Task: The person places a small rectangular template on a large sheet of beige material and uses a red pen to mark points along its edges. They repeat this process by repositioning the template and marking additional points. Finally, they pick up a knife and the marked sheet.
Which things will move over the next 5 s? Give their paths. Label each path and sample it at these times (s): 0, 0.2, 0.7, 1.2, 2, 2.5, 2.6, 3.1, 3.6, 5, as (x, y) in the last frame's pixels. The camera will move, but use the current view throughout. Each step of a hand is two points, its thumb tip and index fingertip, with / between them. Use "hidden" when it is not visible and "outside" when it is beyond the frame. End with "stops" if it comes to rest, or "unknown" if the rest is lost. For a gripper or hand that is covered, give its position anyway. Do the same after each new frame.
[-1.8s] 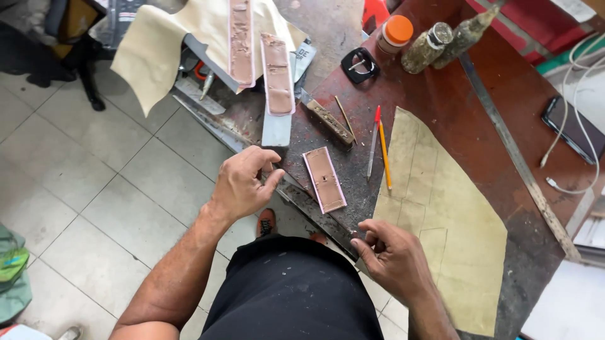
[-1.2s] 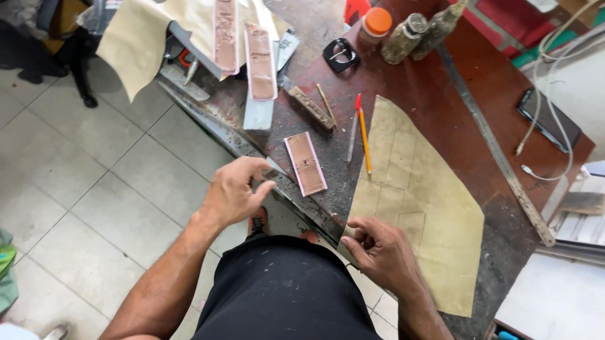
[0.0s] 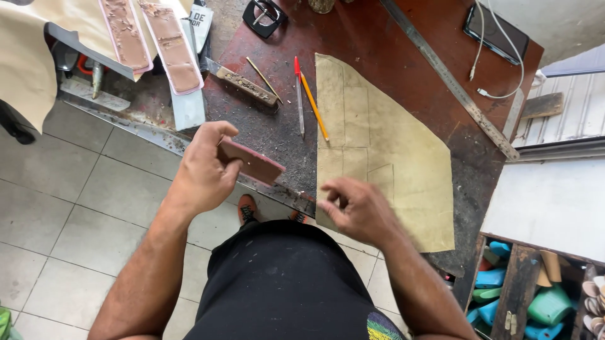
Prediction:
small brown rectangular template with pink edges: (251, 161) (244, 174) (202, 194) (186, 201) (141, 194) (201, 176) (209, 172) (213, 184) (186, 214) (429, 200)
large beige sheet with drawn lines: (380, 161) (380, 161) (380, 161) (380, 161) (380, 161) (380, 161) (380, 161) (380, 161) (380, 161) (403, 169)
thin brass-colored marking stick: (265, 80) (265, 80) (265, 80) (265, 80) (265, 80) (265, 80) (265, 80) (265, 80) hidden (459, 204)
left hand: (235, 164)/(232, 133) (231, 177)/(215, 146) (192, 193)/(169, 170) (173, 201)/(156, 180) (134, 201)/(129, 180) (190, 170)/(172, 146) (197, 165)/(182, 142) (201, 178)/(192, 152) (168, 211)/(156, 192) (390, 211)/(391, 190)
right hand: (321, 207)/(322, 194) (319, 163)/(317, 153) (311, 109)/(314, 97) (238, 59)/(250, 51) (251, 41)/(251, 43) (206, 168)/(187, 113) (216, 183)/(187, 140) (234, 92)/(233, 84) (228, 39)/(229, 46) (435, 209)/(451, 201)

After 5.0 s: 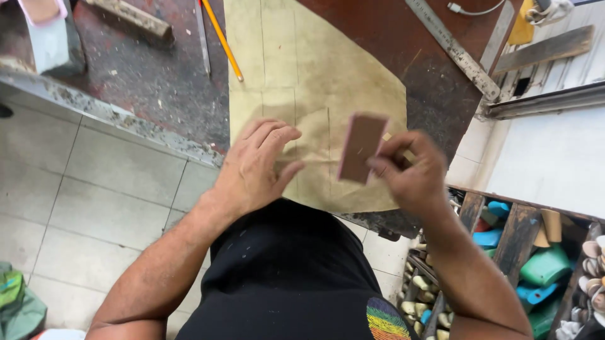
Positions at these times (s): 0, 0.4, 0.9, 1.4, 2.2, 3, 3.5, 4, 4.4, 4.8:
small brown rectangular template with pink edges: (362, 148) (322, 65) (308, 70) stops
large beige sheet with drawn lines: (317, 109) (309, 120) (305, 124) (309, 121) stops
thin brass-colored marking stick: (406, 154) (363, 51) (346, 48) (346, 64) (344, 62) stops
left hand: (303, 163)/(298, 135) (294, 176)/(289, 156) (290, 100)/(293, 49) (295, 108)/(293, 52) (292, 109)/(295, 53) (294, 105)/(295, 65) (295, 106)/(296, 66) (298, 112)/(298, 65) (300, 109)/(298, 61) (293, 108)/(297, 64)
right hand: (365, 159)/(384, 149) (330, 70)/(345, 52) (319, 72)/(333, 56) (319, 82)/(334, 66) (329, 108)/(331, 68) (329, 105)/(331, 65) (329, 104)/(331, 64) (325, 98)/(330, 63) stops

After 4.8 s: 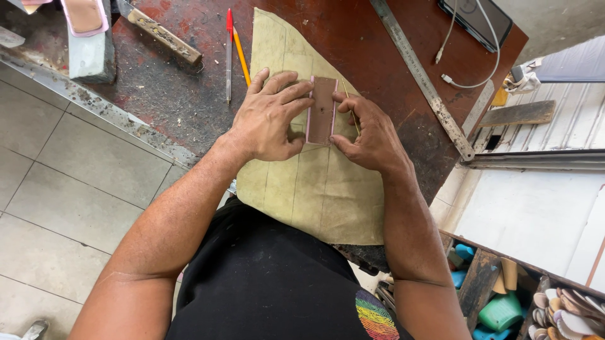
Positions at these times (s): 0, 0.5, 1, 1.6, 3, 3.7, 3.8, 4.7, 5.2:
thin brass-colored marking stick: (351, 110) (352, 108) (352, 113) (354, 113) (350, 109) (350, 110) (350, 109) (356, 115) (366, 87)
left hand: (300, 142)/(310, 105) (305, 140)/(312, 95) (307, 140)/(313, 83) (309, 141)/(312, 106) (311, 111)/(309, 113) (307, 134)/(307, 111) (307, 135)/(309, 112) (322, 129)/(326, 107) (322, 120)/(329, 106)
right hand: (330, 138)/(339, 110) (330, 138)/(340, 109) (329, 138)/(339, 110) (329, 137)/(341, 109) (331, 139)/(339, 112) (331, 139)/(339, 113) (331, 139)/(340, 114) (341, 133)/(342, 105) (369, 88)/(363, 80)

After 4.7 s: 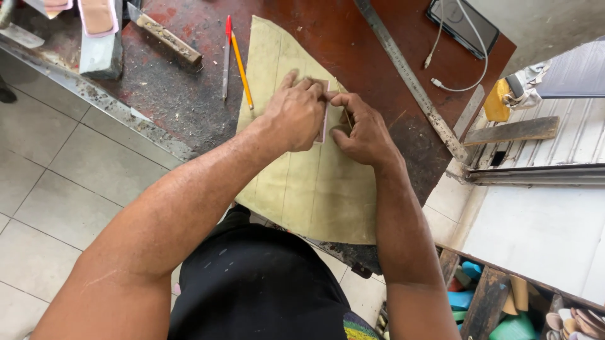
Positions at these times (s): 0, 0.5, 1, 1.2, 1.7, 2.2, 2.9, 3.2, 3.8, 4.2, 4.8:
thin brass-colored marking stick: (347, 113) (356, 87) (356, 78) (353, 79) (343, 84) (339, 119) (336, 138) (335, 140) (321, 140) (316, 140) (346, 107)
right hand: (332, 131)/(333, 103) (359, 88)/(353, 81) (353, 77)/(354, 74) (347, 75)/(346, 73) (337, 82)/(335, 80) (336, 118)/(336, 119) (335, 132)/(334, 133) (334, 134)/(335, 134) (316, 138)/(316, 139) (309, 139)/(308, 139) (347, 101)/(350, 101)

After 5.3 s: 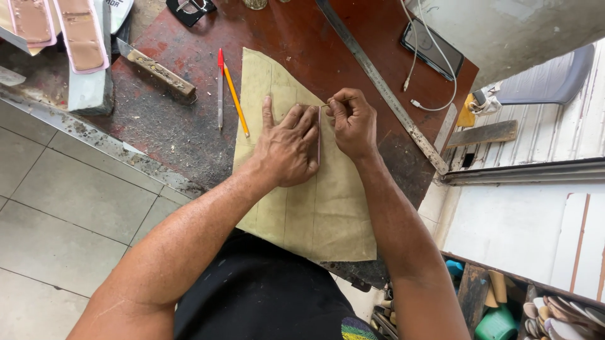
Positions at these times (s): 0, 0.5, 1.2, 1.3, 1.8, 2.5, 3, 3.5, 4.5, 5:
small brown rectangular template with pink edges: (317, 137) (305, 117) (303, 118) (303, 118) (312, 148) (309, 145) (308, 144) (307, 142) (309, 140) (307, 131)
thin brass-colored marking stick: (332, 104) (314, 93) (305, 96) (305, 97) (341, 124) (307, 149) (303, 152) (306, 156) (318, 154) (308, 141)
left hand: (310, 161)/(317, 122) (325, 153)/(317, 125) (326, 149)/(316, 131) (326, 149)/(315, 130) (315, 129)/(308, 133) (315, 124)/(311, 122) (314, 128)/(312, 123) (302, 144)/(310, 129) (305, 133)/(305, 133) (293, 161)/(299, 135)
right hand: (334, 100)/(334, 99) (310, 93)/(310, 93) (303, 92)/(302, 94) (303, 93)/(301, 95) (346, 114)/(347, 112) (309, 145)/(308, 148) (302, 146)/(300, 150) (308, 152)/(310, 153) (324, 147)/(326, 148) (306, 139)/(308, 139)

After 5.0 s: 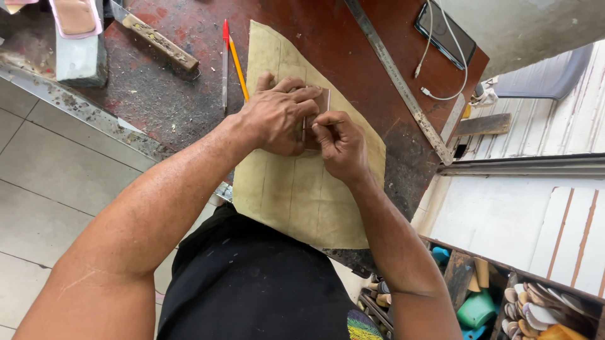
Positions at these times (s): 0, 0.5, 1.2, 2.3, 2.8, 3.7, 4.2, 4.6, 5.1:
thin brass-colored marking stick: (320, 126) (315, 132) (314, 143) (327, 146) (334, 113) (325, 112) (251, 82) (186, 56) (186, 56)
clear pen with red cap: (225, 65) (225, 65) (225, 65) (225, 65) (225, 65) (225, 65) (225, 65) (222, 57) (341, 14)
left hand: (301, 146)/(308, 118) (300, 146)/(307, 120) (306, 135)/(308, 118) (309, 137)/(310, 118) (306, 134)/(311, 114) (306, 136)/(310, 114) (304, 135)/(316, 106) (314, 125)/(307, 112) (299, 136)/(308, 111)
right hand: (317, 124)/(319, 123) (312, 131)/(313, 132) (311, 140)/(315, 142) (325, 144)/(328, 145) (334, 109)/(336, 109) (323, 108)/(323, 111) (315, 55)/(315, 22) (218, 79)/(215, 69) (308, 45)/(320, 6)

